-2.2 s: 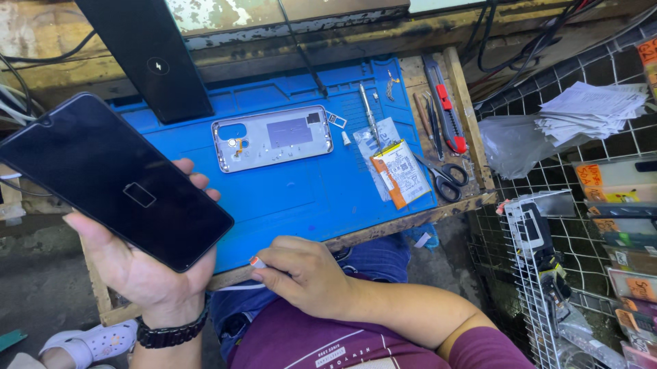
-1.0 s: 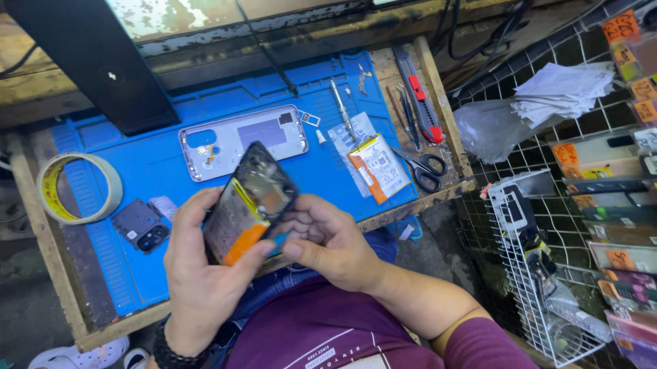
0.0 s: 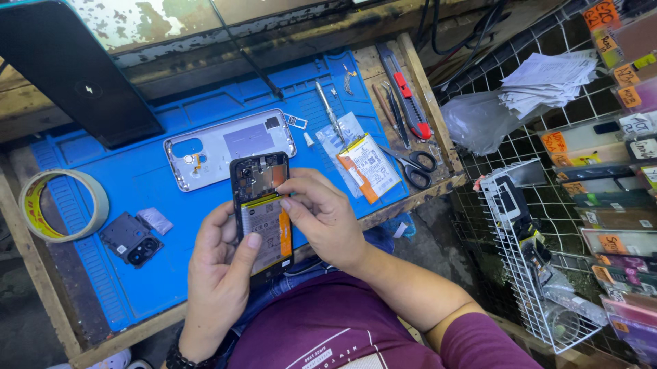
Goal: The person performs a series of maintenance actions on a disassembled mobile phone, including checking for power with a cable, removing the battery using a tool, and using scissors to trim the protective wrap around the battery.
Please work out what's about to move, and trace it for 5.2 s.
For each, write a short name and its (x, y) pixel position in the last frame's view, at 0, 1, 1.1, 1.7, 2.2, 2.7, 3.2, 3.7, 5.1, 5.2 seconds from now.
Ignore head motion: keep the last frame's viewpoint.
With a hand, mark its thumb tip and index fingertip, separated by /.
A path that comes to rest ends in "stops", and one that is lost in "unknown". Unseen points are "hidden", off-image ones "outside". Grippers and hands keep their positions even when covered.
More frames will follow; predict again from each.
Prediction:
black smartphone without back cover: (263, 213) (251, 214) (248, 211) (231, 201) (233, 201) (226, 204) (231, 202) (218, 221) (212, 241) (199, 235)
grey battery with orange pull tab: (265, 232) (260, 230) (256, 227) (245, 218) (247, 217) (241, 219) (246, 218) (243, 230) (241, 258) (242, 259)
left hand: (255, 236)/(242, 201) (241, 236)/(228, 204) (238, 234)/(225, 203) (234, 231)/(216, 201) (234, 232)/(216, 202) (226, 231)/(207, 202) (233, 232)/(215, 206) (181, 243)/(241, 193) (202, 290)/(220, 205) (195, 287)/(214, 202)
right hand: (286, 203)/(279, 191) (274, 196)/(270, 186) (274, 194)/(272, 177) (267, 214)/(272, 202) (278, 202)/(277, 198) (275, 206)/(269, 192) (277, 203)/(278, 200) (268, 213)/(269, 210) (257, 243)/(245, 217) (264, 249)/(259, 225)

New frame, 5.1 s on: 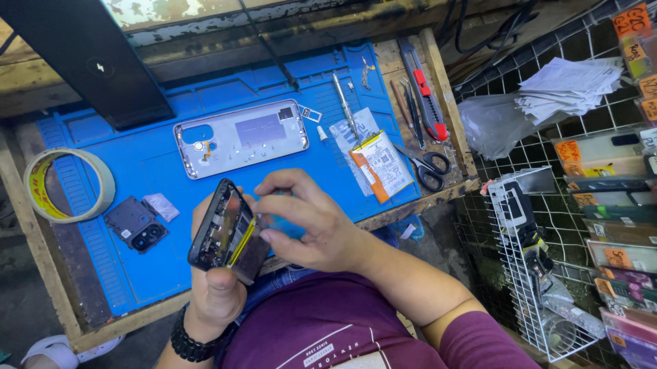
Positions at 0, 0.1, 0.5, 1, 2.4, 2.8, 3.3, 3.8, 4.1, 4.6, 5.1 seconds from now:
black smartphone without back cover: (223, 231) (210, 224) (210, 223) (71, 221) (70, 191) (75, 187) (85, 194) stops
grey battery with orange pull tab: (249, 249) (251, 250) (273, 230) (325, 191) (306, 198) (306, 196) (280, 197) (278, 206) (280, 213) (272, 217) (261, 220)
left hand: (211, 281)/(229, 193) (204, 277)/(224, 190) (203, 262)/(214, 184) (68, 201)/(60, 179) (40, 181)/(45, 171) (45, 182)/(55, 172) (267, 218)/(251, 182) (268, 216)/(263, 195) (270, 222)/(266, 203) (254, 222)/(251, 199) (250, 221)/(245, 195)
right hand: (267, 234)/(256, 207) (273, 241)/(270, 216) (291, 219)/(295, 198) (344, 177)/(348, 155) (326, 179)/(323, 154) (326, 177)/(323, 153) (310, 188)/(307, 162) (308, 193)/(303, 170) (302, 193)/(296, 180) (312, 197)/(301, 183) (429, 167)/(426, 152)

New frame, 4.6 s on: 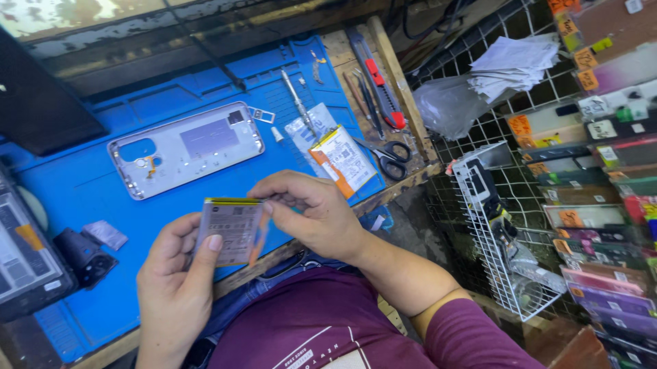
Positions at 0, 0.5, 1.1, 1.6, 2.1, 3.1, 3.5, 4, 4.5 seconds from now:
grey battery with orange pull tab: (232, 232) (222, 236) (223, 240) (230, 207) (239, 189) (236, 195) (236, 198) (239, 197) (242, 198)
black-handled scissors: (385, 156) (377, 152) (378, 146) (356, 208) (277, 275) (267, 272) (266, 274) (265, 272) (274, 274)
left hand: (214, 239)/(209, 216) (210, 239)/(202, 212) (222, 236)/(218, 226) (226, 218)/(213, 186) (145, 223)/(205, 160) (147, 235)/(207, 171) (171, 222)/(207, 177) (193, 218)/(207, 182) (194, 220)/(212, 184)
right hand: (271, 206)/(258, 193) (388, 160)/(383, 145) (396, 161)/(387, 141) (365, 227)/(345, 189) (291, 296)/(260, 274) (281, 290)/(251, 272) (280, 292)/(252, 273) (278, 291)/(253, 272) (286, 289)/(260, 271)

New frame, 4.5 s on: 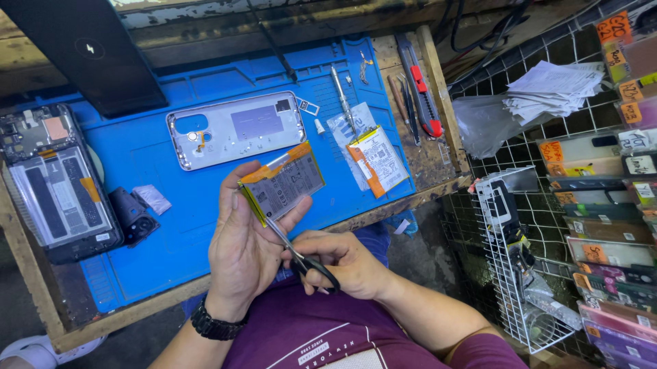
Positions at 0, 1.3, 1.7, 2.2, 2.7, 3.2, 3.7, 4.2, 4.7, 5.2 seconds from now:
grey battery with orange pull tab: (281, 181) (283, 183) (285, 186) (285, 187) (286, 188) (285, 188) (287, 190) (289, 193) stops
left hand: (235, 196)/(254, 164) (234, 199)/(258, 166) (237, 200)/(260, 167) (239, 202)/(261, 171) (238, 202)/(261, 168) (239, 205)/(261, 173) (239, 207)/(263, 173) (244, 211)/(268, 176) (248, 212)/(269, 177) (248, 216)/(270, 181)

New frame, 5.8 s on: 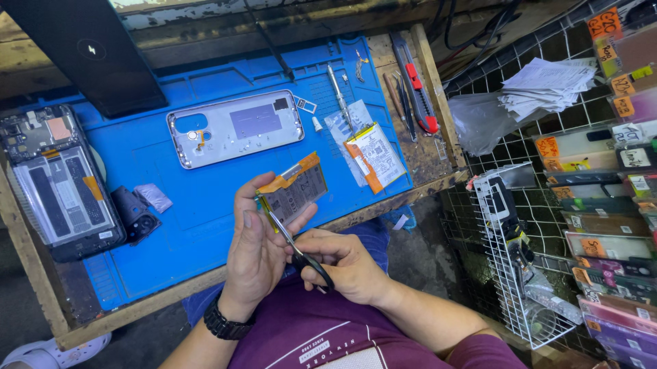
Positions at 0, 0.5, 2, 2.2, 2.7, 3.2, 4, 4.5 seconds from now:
grey battery with orange pull tab: (293, 190) (298, 192) (299, 202) (294, 204) (284, 205) (290, 218) (287, 220) (280, 227)
black-handled scissors: (299, 256) (298, 252) (394, 149) (395, 158) (396, 151) stops
left hand: (247, 213)/(271, 175) (256, 218)/(275, 181) (283, 205)/(277, 175) (283, 204)/(282, 182) (285, 202)/(261, 184) (295, 222)/(278, 203) (276, 215)/(267, 215) (273, 211)/(268, 220)
right hand: (305, 273)/(291, 246) (302, 270)/(290, 245) (396, 165)/(399, 141) (402, 162)/(406, 135) (309, 204)/(302, 188) (303, 205)/(305, 208) (301, 223)/(298, 211) (304, 229)/(296, 212)

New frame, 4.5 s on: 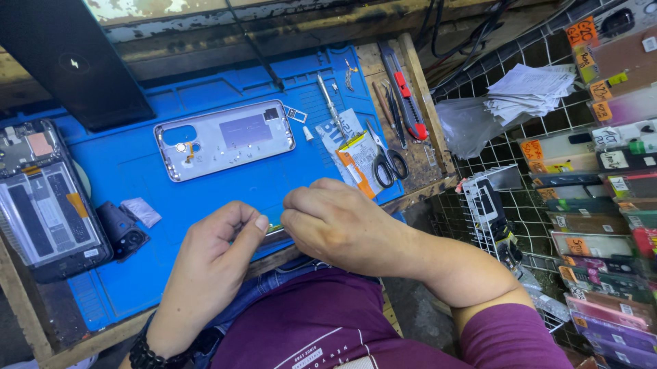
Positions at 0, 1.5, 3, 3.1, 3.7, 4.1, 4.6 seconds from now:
grey battery with orange pull tab: (272, 237) (276, 239) (285, 242) (285, 242) (284, 234) stops
left hand: (264, 220)/(260, 229) (267, 228)/(261, 230) (271, 234)/(262, 238) (271, 234)/(261, 237) (268, 240)/(268, 225) (268, 235)/(264, 231) (269, 226)/(262, 231)
right hand: (297, 238)/(289, 221) (303, 245)/(292, 228) (293, 229)/(296, 222) (293, 228)/(295, 222) (300, 223)/(297, 219) (298, 225)/(298, 222) (296, 219)/(299, 218)

